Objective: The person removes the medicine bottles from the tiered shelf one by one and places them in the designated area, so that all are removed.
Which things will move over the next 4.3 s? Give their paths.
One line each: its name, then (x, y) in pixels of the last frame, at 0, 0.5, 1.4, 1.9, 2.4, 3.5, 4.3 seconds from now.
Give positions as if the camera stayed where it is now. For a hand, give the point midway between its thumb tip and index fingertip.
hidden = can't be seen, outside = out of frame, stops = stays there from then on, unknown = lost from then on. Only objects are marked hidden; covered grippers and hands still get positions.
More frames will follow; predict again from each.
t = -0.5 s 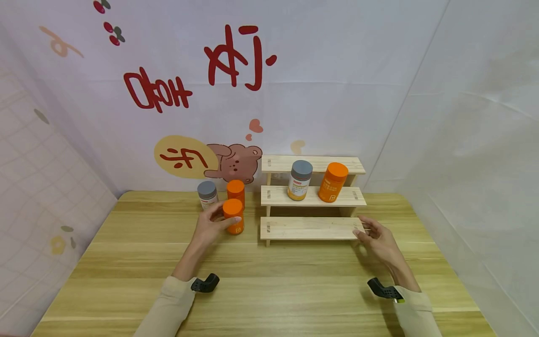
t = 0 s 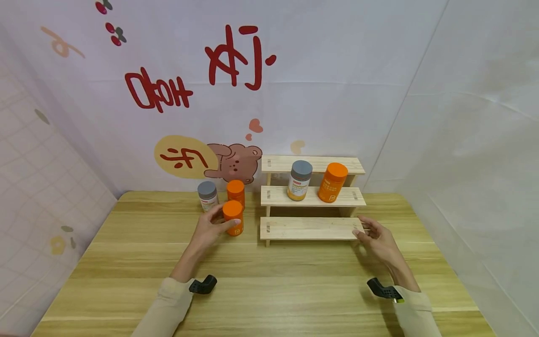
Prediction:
left hand: (234, 214) (233, 205) (247, 186) (263, 183) (279, 182) (300, 175) (302, 176)

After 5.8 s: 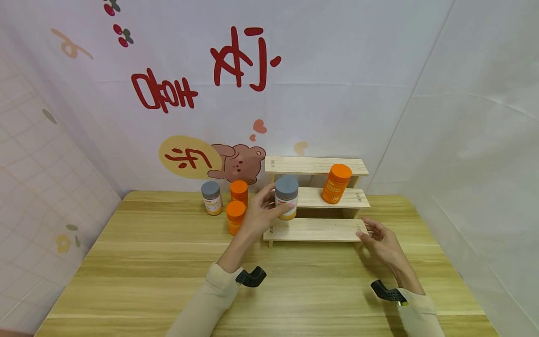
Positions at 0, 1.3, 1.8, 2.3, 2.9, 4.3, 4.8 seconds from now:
gray-capped medicine bottle: (286, 198) (244, 204) (221, 206) (211, 209) (207, 214) (208, 220) (208, 220)
left hand: (288, 194) (244, 202) (221, 203) (210, 205) (206, 210) (202, 216) (202, 207)

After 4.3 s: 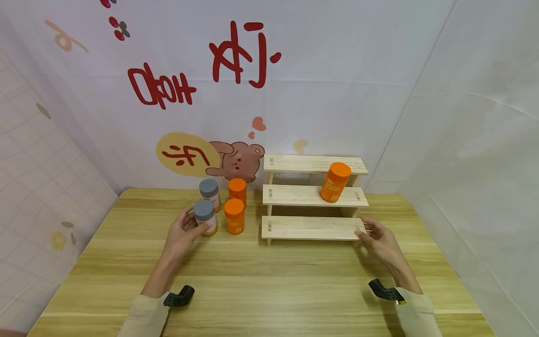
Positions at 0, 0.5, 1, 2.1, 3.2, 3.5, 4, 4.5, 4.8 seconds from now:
left hand: (200, 214) (200, 205) (207, 203) (242, 200) (271, 194) (279, 192) (298, 188) (315, 183) (323, 179)

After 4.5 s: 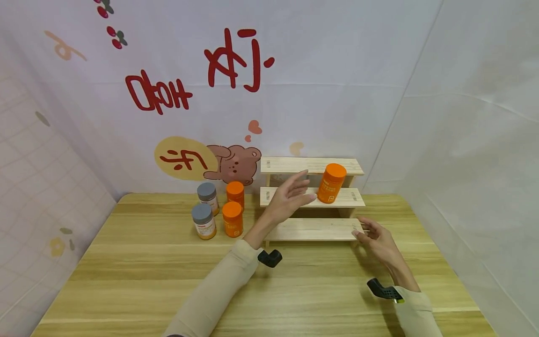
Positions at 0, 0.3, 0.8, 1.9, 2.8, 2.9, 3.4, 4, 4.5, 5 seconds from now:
orange medicine bottle: (332, 183) (332, 183) (332, 183) (328, 184) (318, 188) (316, 188) (305, 191) (292, 200) (279, 208) (261, 219)
left hand: (311, 183) (319, 180) (332, 176) (333, 179) (324, 183) (321, 183) (309, 186) (295, 197) (280, 206) (263, 217)

